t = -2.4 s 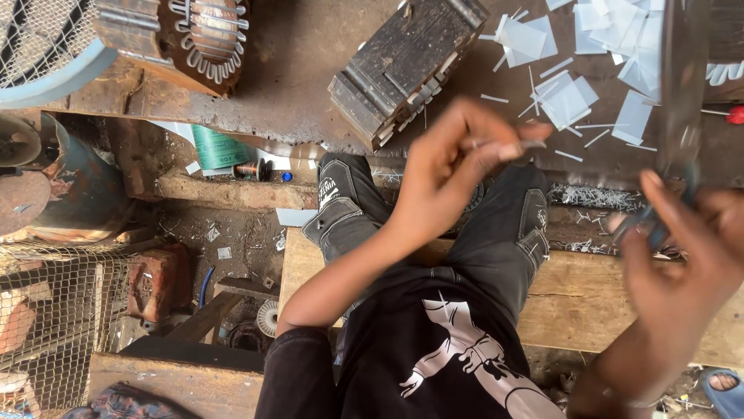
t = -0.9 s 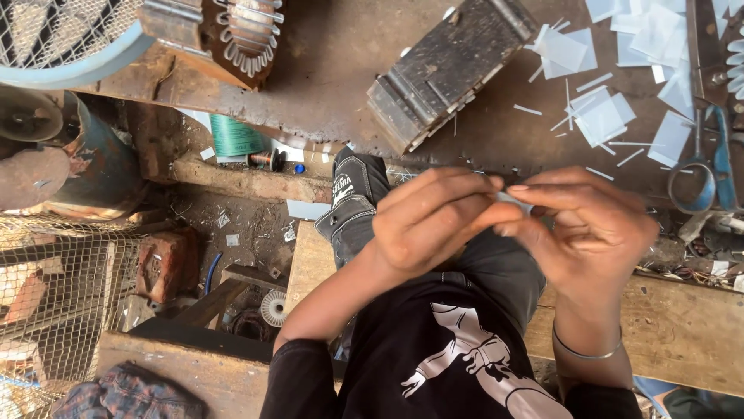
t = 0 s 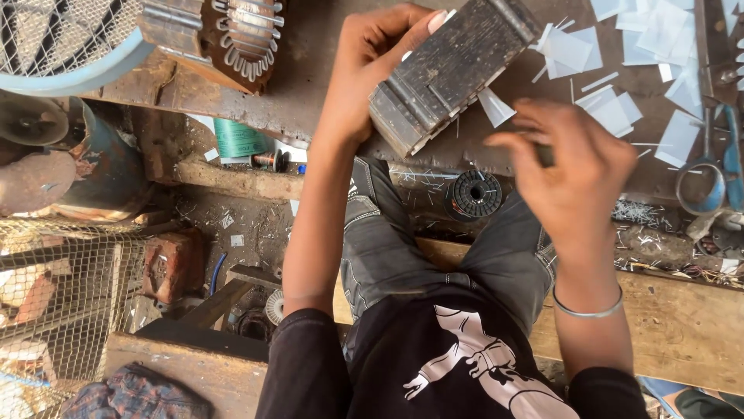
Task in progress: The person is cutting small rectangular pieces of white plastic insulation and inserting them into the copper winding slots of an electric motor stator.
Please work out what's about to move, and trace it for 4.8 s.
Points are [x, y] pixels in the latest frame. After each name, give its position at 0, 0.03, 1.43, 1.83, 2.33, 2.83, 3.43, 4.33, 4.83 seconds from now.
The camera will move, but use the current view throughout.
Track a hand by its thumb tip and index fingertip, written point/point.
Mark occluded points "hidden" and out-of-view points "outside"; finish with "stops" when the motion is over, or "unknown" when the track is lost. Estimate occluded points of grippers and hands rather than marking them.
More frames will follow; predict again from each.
large scissors with blue handles: [714, 107] [714, 107] [725, 130] [653, 252] [587, 252] [565, 267] [566, 268] [557, 272] [567, 259]
white plastic insulation piece: [566, 49] [566, 49] hidden [595, 62] [581, 132] [564, 150] [558, 175] [550, 167] [536, 162]
left hand: [434, 27]/[450, 31] [434, 27]/[449, 30] [564, 79]/[595, 34] [573, 102]/[596, 74] [576, 137]/[593, 92] [571, 154]/[593, 131] [583, 172]/[605, 161] [566, 163]/[580, 156] [552, 158]/[575, 151]
right hand: [485, 130]/[514, 104] [496, 121]/[521, 106] [732, 194]/outside [589, 309]/[592, 267] [545, 299]/[547, 253] [560, 339]/[538, 248] [540, 333]/[584, 266] [565, 317]/[554, 270] [537, 312]/[586, 258]

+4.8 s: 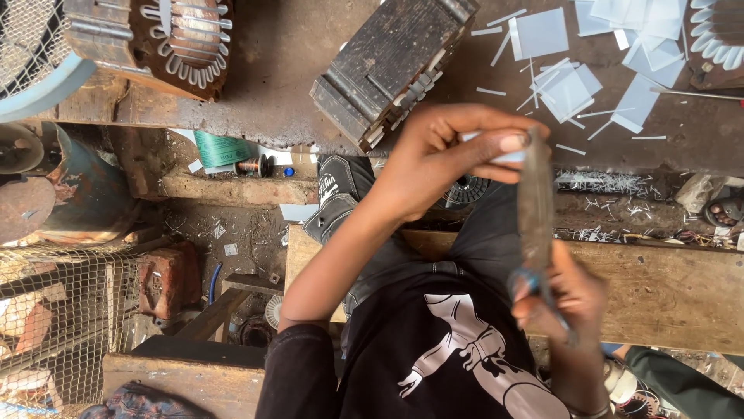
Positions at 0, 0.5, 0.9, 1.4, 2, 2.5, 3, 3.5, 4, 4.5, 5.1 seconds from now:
large scissors with blue handles: [535, 244] [668, 66] [666, 62] [666, 62] [666, 62] [666, 62] [666, 62] [666, 62] [666, 62] [680, 69] [628, 208]
dark motor stator with printed label: [394, 68] [394, 68] [394, 68] [394, 68] [393, 61] [392, 59] [392, 59] [394, 61] [381, 65] [388, 94] [392, 77]
white plastic insulation piece: [498, 147] [496, 163] [512, 203] [467, 183] [391, 131] [379, 138] [385, 131] hidden hidden hidden hidden
left hand: [512, 141]/[535, 131] [504, 184]/[509, 180] [496, 237]/[499, 211] [458, 208]/[449, 184] [349, 157]/[317, 94] [358, 152]/[318, 90] [355, 152]/[320, 89] [358, 154]/[322, 92] [395, 140]/[295, 66] [488, 33]/[435, 7] [376, 114]/[298, 88]
right hand: [517, 298]/[560, 240] [677, 171]/[657, 142] [543, 203]/[542, 192] [471, 189]/[481, 174] [406, 125]/[410, 126] [387, 129]/[395, 127] [390, 138]/[396, 122] [395, 118]/[423, 124] [552, 161]/[555, 165] [677, 144]/[697, 123] [567, 275]/[594, 224]

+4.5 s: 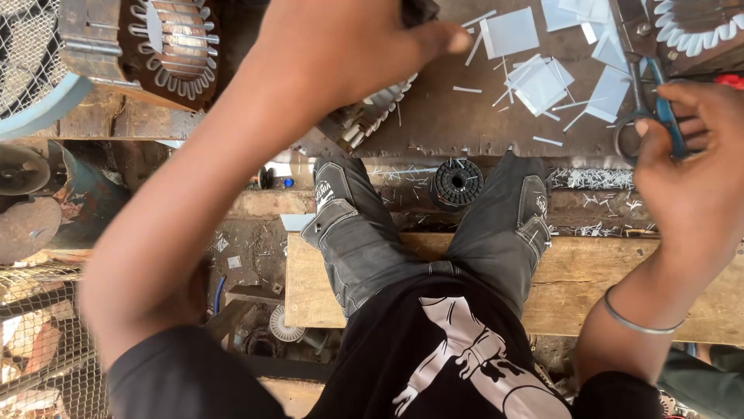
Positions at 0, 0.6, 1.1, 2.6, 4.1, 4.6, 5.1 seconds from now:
large scissors with blue handles: [643, 58] [604, 194] [614, 212] [533, 258] [528, 253] [636, 80] [628, 80]
dark motor stator with printed label: [366, 99] [366, 81] stops
white plastic insulation piece: [608, 93] [608, 93] [608, 93] [514, 149] [494, 147] [490, 172] [495, 206]
left hand: [454, 36]/[403, 14] [351, 117]/[274, 97] [554, 158]/[589, 126] [525, 148]/[538, 137] [507, 143]/[527, 126] [496, 199]/[499, 193] [474, 230]/[479, 210]
right hand: [650, 130]/[666, 109] [554, 264]/[577, 213] [609, 279]/[567, 251] [546, 328]/[540, 237] [534, 288]/[529, 251] [658, 185]/[641, 139] [527, 208]/[527, 202]

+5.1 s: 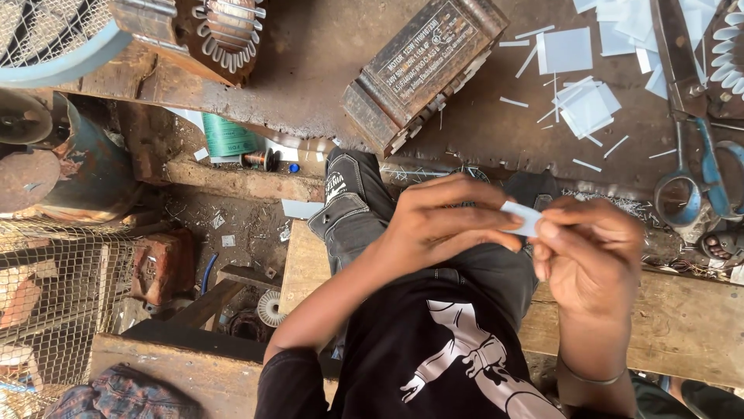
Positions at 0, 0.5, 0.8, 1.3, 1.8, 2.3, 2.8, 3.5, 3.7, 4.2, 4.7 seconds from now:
large scissors with blue handles: [691, 114] [691, 114] [691, 114] [691, 114] [691, 114] [678, 121] [677, 123] [684, 116] [684, 118] [690, 135] [688, 183]
white plastic insulation piece: [522, 219] [495, 139] [458, 103] [459, 113] hidden hidden hidden hidden hidden hidden hidden
white plastic insulation piece: [587, 107] [587, 107] [587, 107] [587, 107] [587, 107] [587, 107] [587, 107] [587, 107] [587, 107] [577, 125] [546, 136]
left hand: [502, 240]/[511, 221] [468, 236]/[445, 197] [353, 14]/[364, 6] [405, 43]/[414, 44] [291, 60]/[285, 47] [540, 135]/[580, 106] [551, 112]/[593, 77] [578, 128]/[592, 85] [585, 97]/[599, 68] [553, 160]/[568, 135] [558, 140]/[566, 124]
right hand: [556, 225]/[557, 219] [494, 144]/[507, 131] [479, 102]/[475, 108] [477, 106]/[494, 112] [616, 142]/[615, 151] [680, 215]/[684, 197] [684, 212]/[682, 196] [691, 215]/[687, 199] [691, 218]/[685, 200] [679, 236]/[684, 213] [640, 270]/[702, 224]

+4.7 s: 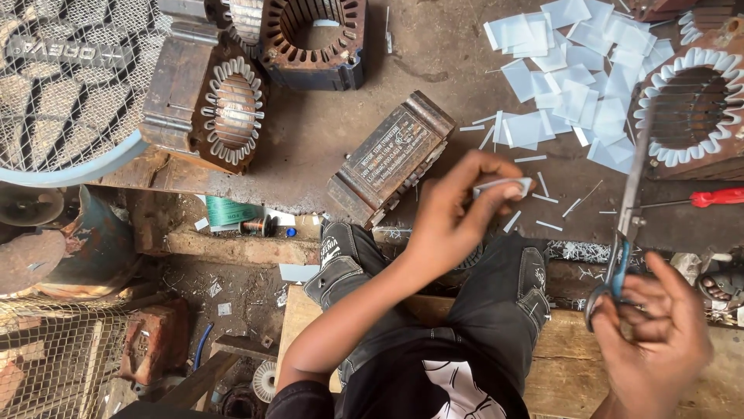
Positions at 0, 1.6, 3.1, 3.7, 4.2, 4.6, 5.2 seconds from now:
large scissors with blue handles: [629, 221] [528, 315] [550, 315] [636, 153] stops
white plastic insulation piece: [503, 187] [515, 222] [527, 251] [545, 305] [539, 310] [517, 284] [428, 195]
left hand: [514, 191]/[518, 177] [532, 223]/[551, 207] [536, 245]/[554, 233] [537, 310]/[544, 318] [524, 336]/[522, 315] [512, 306]/[505, 287] [367, 238]/[336, 146]
right hand: [606, 300]/[649, 256] [511, 369]/[510, 345] [553, 381]/[575, 334] [616, 300]/[619, 266] [560, 310]/[550, 291] [517, 287]/[526, 264] [436, 199]/[442, 195]

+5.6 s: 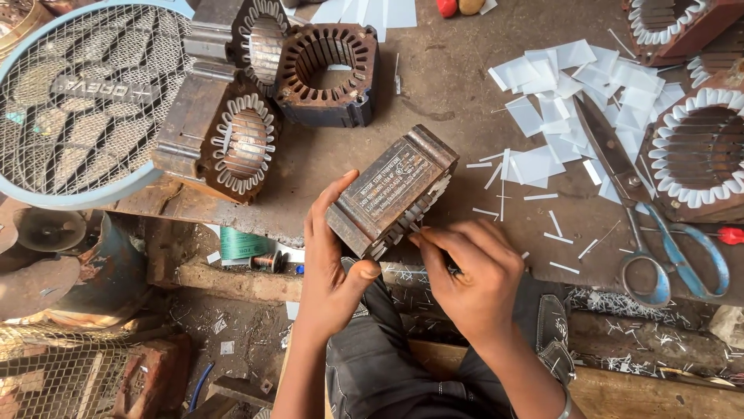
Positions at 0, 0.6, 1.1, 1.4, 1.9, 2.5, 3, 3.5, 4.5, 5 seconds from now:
large scissors with blue handles: [630, 190] [630, 190] [633, 201] [636, 210] [726, 279] [615, 346] [601, 340] [553, 362] hidden hidden
dark motor stator with printed label: [392, 192] [390, 194] [398, 208] stops
white plastic insulation piece: [634, 225] [634, 225] [634, 225] [634, 225] [634, 225] [632, 233] [603, 230] [530, 259] [526, 263] [521, 290]
left hand: [377, 269]/[344, 179] [412, 266]/[335, 179] [478, 322]/[475, 306] [543, 218]/[573, 178] [577, 207]/[595, 189] [585, 233]/[616, 215] [585, 254]/[617, 234] [539, 246]/[559, 233] [519, 255]/[521, 242] [533, 277]/[551, 266]
right hand: [425, 236]/[426, 228] [424, 222]/[442, 226] [677, 290]/[691, 280] [656, 282]/[669, 252] [708, 339]/[715, 315] [583, 397]/[581, 348] [586, 354]/[561, 365] [575, 368]/[549, 342] unknown

